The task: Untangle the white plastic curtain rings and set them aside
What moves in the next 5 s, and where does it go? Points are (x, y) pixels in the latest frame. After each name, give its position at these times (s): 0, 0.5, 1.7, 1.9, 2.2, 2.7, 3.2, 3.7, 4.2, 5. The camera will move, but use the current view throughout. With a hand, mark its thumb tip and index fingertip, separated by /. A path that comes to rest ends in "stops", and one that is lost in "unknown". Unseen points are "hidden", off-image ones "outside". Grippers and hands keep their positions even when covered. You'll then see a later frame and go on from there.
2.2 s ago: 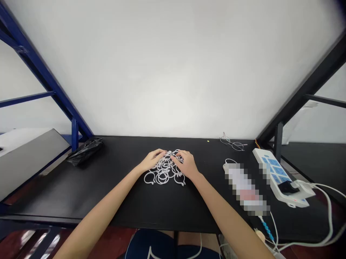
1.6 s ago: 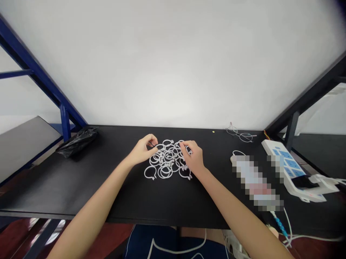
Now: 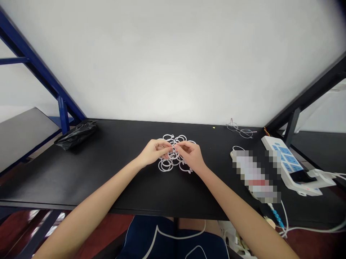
white plastic curtain ring: (168, 150) (173, 153) (169, 143) (168, 146) (167, 147) (166, 151) (165, 150) (145, 130) (132, 139) (130, 141)
left hand: (175, 149)/(173, 149) (180, 158)/(180, 150) (173, 147)/(172, 142) (174, 144)/(175, 148) (171, 143)/(169, 151) (171, 146)/(170, 154) (172, 146)/(168, 156) (148, 128)/(145, 133) (136, 139)/(130, 137) (162, 144)/(164, 144)
right hand: (175, 146)/(174, 148) (176, 144)/(183, 152) (177, 144)/(177, 144) (175, 146)/(175, 146) (177, 146)/(176, 154) (177, 148)/(178, 158) stops

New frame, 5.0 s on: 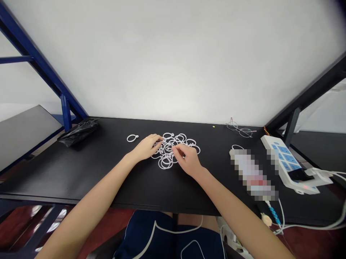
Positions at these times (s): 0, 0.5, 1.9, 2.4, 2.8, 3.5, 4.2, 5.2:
white plastic curtain ring: hidden (158, 145) (172, 142) (174, 135) (171, 135) (170, 142) (171, 145) (168, 145)
left hand: (162, 142)/(164, 142) (165, 143)/(161, 146) (171, 149)/(176, 147) (174, 152)/(182, 141) (172, 150)/(179, 141) (173, 150)/(176, 139) (174, 150)/(178, 140) (173, 148)/(174, 140)
right hand: (174, 148)/(176, 155) (174, 149)/(176, 156) (174, 150)/(171, 149) (175, 146)/(175, 145) stops

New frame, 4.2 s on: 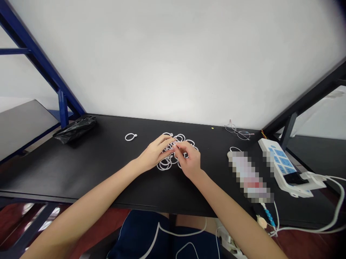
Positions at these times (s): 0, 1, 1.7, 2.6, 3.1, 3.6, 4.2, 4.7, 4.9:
white plastic curtain ring: (170, 145) (167, 145) (135, 135) (138, 137) (136, 140) stops
white plastic curtain ring: hidden hidden hidden hidden hidden (158, 147) (159, 146) (157, 139) (156, 137)
left hand: (172, 150)/(177, 141) (172, 148)/(173, 140) (138, 136)/(136, 135) (141, 138)/(139, 136) (165, 144)/(166, 141) (165, 144)/(164, 147) (167, 144)/(161, 148) (161, 131)/(163, 138) (157, 127)/(153, 139)

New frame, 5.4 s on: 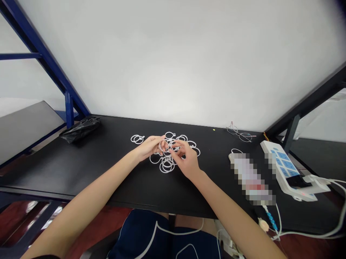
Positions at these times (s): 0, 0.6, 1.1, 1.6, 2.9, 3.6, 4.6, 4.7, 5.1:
white plastic curtain ring: (164, 146) (165, 145) (164, 148) (163, 148) (154, 140) (147, 137) (145, 139) (145, 139) hidden
left hand: (166, 135)/(161, 148) (168, 137)/(170, 146) (173, 148)/(171, 151) (169, 144)/(169, 153) (164, 139)/(158, 141) (150, 137)/(149, 138) (149, 139)/(147, 138) (149, 139)/(147, 139) (161, 141)/(161, 141)
right hand: (171, 151)/(173, 142) (172, 150)/(173, 152) (171, 151)/(171, 157) (171, 152)/(173, 160) (170, 153)/(170, 159) stops

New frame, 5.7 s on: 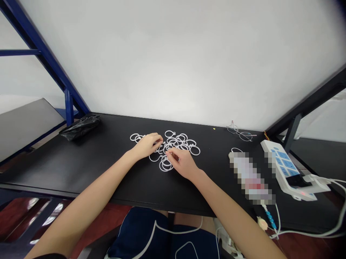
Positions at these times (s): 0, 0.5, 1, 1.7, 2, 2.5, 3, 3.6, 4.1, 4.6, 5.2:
tangled pair of white curtain rings: hidden (158, 144) (157, 141) (158, 143) (160, 142) (162, 146) (162, 150) (163, 151) (165, 149) (165, 150) (167, 148)
left hand: (163, 141)/(162, 144) (162, 144)/(162, 144) (162, 140)/(161, 142) (163, 135)/(161, 135) (164, 133)/(161, 134) (167, 137)/(165, 138) (169, 142)/(167, 141) (169, 142)/(168, 141) (167, 140)/(166, 138) (168, 140)/(167, 138) (170, 143)/(168, 140)
right hand: (168, 153)/(170, 160) (168, 154)/(170, 160) (167, 154)/(169, 160) (167, 155)/(169, 161) (167, 154)/(168, 161) (166, 155)/(168, 161) (167, 154)/(168, 161) (169, 151)/(168, 151) (170, 150)/(171, 150) stops

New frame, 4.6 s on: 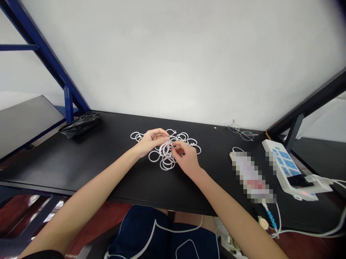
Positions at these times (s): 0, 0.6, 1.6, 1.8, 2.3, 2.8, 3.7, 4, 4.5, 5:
tangled pair of white curtain rings: (165, 149) (168, 146) (167, 147) (167, 147) (167, 147) (168, 146) (174, 141) stops
left hand: (169, 139)/(168, 137) (171, 142)/(169, 139) (170, 139)/(169, 139) (170, 140)/(169, 140) (170, 139)/(168, 140) (169, 140)/(168, 139) (171, 146)/(171, 139) (170, 147)/(172, 140) (169, 140)/(171, 139) (168, 138)/(170, 138)
right hand: (173, 148)/(172, 148) (175, 148)/(172, 147) (174, 147)/(172, 147) (174, 147)/(172, 147) (175, 147)/(173, 147) (175, 147)/(173, 147) (179, 141)/(177, 142) (180, 140)/(178, 141) stops

